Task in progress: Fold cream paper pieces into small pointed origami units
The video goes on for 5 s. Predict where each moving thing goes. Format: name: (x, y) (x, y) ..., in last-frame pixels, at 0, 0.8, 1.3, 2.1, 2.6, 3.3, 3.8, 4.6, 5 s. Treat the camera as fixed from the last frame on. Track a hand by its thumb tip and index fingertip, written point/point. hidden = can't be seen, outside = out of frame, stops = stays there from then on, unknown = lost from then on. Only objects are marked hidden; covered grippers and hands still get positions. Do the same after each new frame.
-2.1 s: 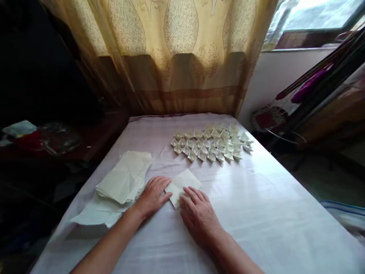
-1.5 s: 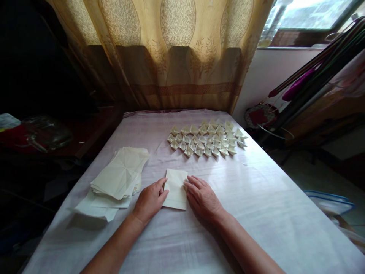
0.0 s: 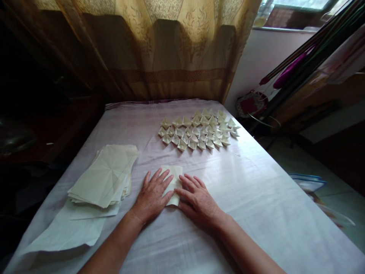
left hand: (171, 192)/(173, 177) (162, 202)/(171, 197) (164, 187)/(165, 172) (178, 203)/(181, 191) stops
right hand: (181, 204)/(174, 191) (186, 198)/(179, 197) (185, 188)/(183, 188) (184, 185)/(183, 190) (184, 186)/(183, 189) (183, 187)/(180, 183) (184, 187)/(182, 181) (185, 176)/(187, 170) (186, 188)/(187, 174)

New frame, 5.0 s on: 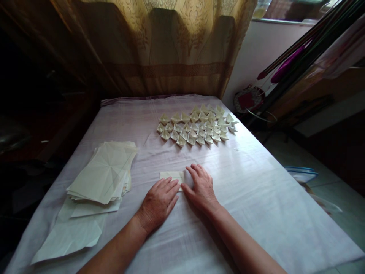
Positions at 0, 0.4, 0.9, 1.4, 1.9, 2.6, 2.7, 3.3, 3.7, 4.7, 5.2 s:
small folded cream paper: (172, 182) (173, 182) (172, 181) (171, 182) (172, 182) (169, 183) (170, 182) (174, 186) (180, 179) (178, 191) (178, 192)
left hand: (177, 195)/(182, 186) (176, 201)/(182, 190) (167, 205)/(174, 192) (156, 203)/(161, 193) (175, 189)/(173, 192) (170, 193)/(173, 193) (170, 191)/(171, 193) (166, 182)/(167, 187) (174, 184)/(176, 172) (167, 181)/(169, 183) (166, 186)/(167, 183)
right hand: (186, 182)/(186, 168) (186, 186)/(186, 169) (186, 187)/(182, 175) (185, 187)/(183, 175) (182, 190)/(182, 175) (183, 194)/(176, 190) (183, 193)/(177, 188) (184, 174)/(179, 165) (189, 173)/(188, 168) (184, 179)/(181, 181) (182, 179)/(180, 181)

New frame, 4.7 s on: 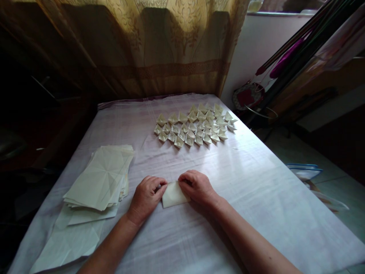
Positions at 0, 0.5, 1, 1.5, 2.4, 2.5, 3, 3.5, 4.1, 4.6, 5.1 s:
small folded cream paper: (176, 194) (176, 195) (177, 195) (176, 195) (176, 194) (177, 194) (176, 194) (176, 194) (171, 191) (168, 185) (166, 188)
left hand: (165, 185)/(167, 187) (164, 189)/(165, 186) (165, 189)/(166, 189) (161, 190)/(165, 187) (168, 189)/(173, 184) (168, 189)/(173, 184) (167, 190)/(171, 181) (165, 203)/(167, 188) (168, 202)/(168, 195) (157, 178)/(158, 178) (159, 180)/(161, 173)
right hand: (183, 182)/(179, 184) (180, 181)/(178, 184) (181, 180)/(180, 184) (183, 183)/(179, 184) (183, 184)/(178, 183) (183, 183)/(178, 183) (185, 183)/(179, 180) (187, 187)/(182, 179) (179, 198)/(175, 193) (178, 186)/(173, 172) (180, 190)/(171, 186)

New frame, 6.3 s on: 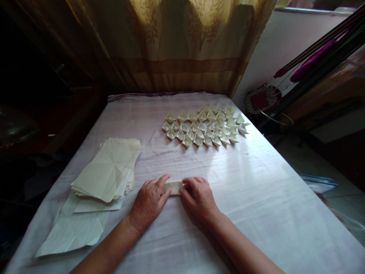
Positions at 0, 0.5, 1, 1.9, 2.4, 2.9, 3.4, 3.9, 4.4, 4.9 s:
left hand: (169, 189)/(169, 177) (170, 188)/(169, 175) (170, 188)/(169, 175) (168, 187)/(169, 179) (167, 194)/(168, 182) (165, 191)/(166, 192) (168, 186)/(165, 189) (169, 186)/(162, 191) (168, 188)/(163, 193) (176, 203)/(178, 187)
right hand: (183, 187)/(181, 186) (184, 189)/(183, 179) (183, 186)/(181, 179) (183, 187)/(182, 183) (181, 191)/(179, 193) (183, 189)/(182, 193) stops

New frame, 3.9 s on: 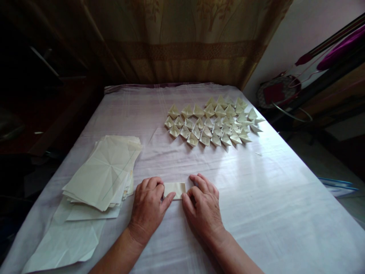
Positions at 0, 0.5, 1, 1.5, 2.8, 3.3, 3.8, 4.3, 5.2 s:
left hand: (171, 192)/(164, 197) (171, 194)/(165, 200) (180, 212)/(182, 194) (181, 214)/(181, 192) (167, 233)/(170, 205) (158, 228)/(167, 205) (179, 224)/(182, 201) (170, 203)/(174, 190) (171, 192)/(175, 192)
right hand: (187, 193)/(187, 199) (187, 194)/(188, 201) (187, 193)/(187, 199) (187, 192)/(184, 186) (181, 195)/(181, 186) (188, 192)/(182, 185) (190, 191)/(182, 186) (191, 195)/(183, 189) (192, 193)/(186, 183)

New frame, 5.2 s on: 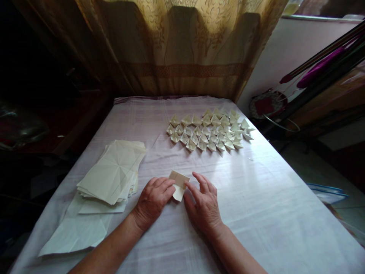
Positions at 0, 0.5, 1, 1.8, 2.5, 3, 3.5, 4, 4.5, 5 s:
left hand: (171, 190)/(175, 190) (175, 199)/(179, 191) (173, 194)/(173, 195) (170, 188)/(168, 193) stops
right hand: (190, 192)/(185, 183) (185, 193)/(182, 189) (182, 191)/(180, 194) (190, 190)/(184, 188) (189, 196)/(180, 191) (187, 198)/(180, 191) stops

